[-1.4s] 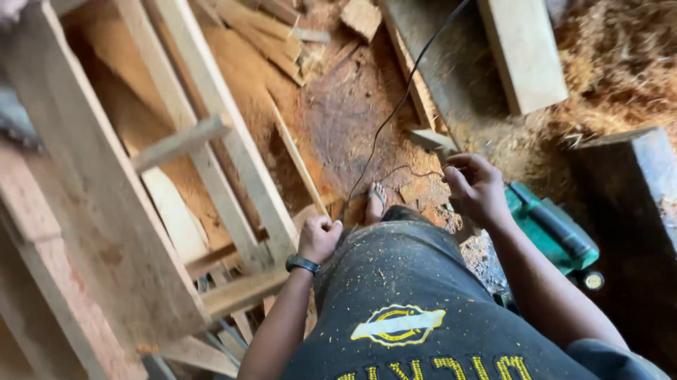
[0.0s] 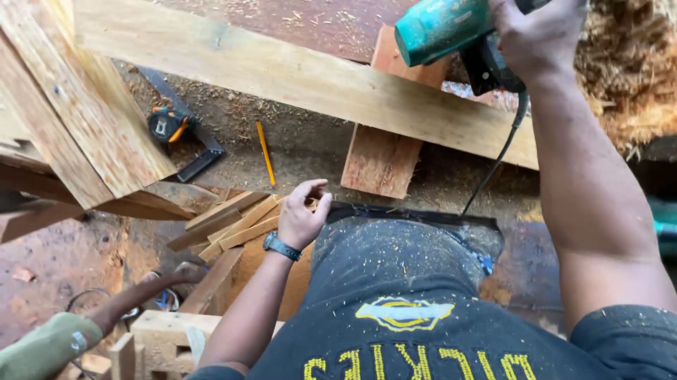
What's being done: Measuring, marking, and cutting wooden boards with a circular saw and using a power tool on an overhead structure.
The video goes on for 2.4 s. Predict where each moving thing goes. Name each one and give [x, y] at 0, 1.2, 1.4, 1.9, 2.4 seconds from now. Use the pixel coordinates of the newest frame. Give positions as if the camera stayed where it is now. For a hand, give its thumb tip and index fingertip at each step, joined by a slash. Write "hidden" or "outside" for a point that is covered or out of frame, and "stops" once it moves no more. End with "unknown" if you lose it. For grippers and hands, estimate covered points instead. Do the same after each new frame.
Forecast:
teal and grey circular saw: hidden [474, 193] [442, 179] [429, 176] [428, 166]
long pale wooden board: [323, 84] [361, 89] [363, 89] [351, 87] [346, 85]
left hand: [327, 196]/[327, 184] [336, 93]/[325, 41] [316, 120]/[330, 35] [313, 110]/[329, 36] [309, 110]/[326, 38]

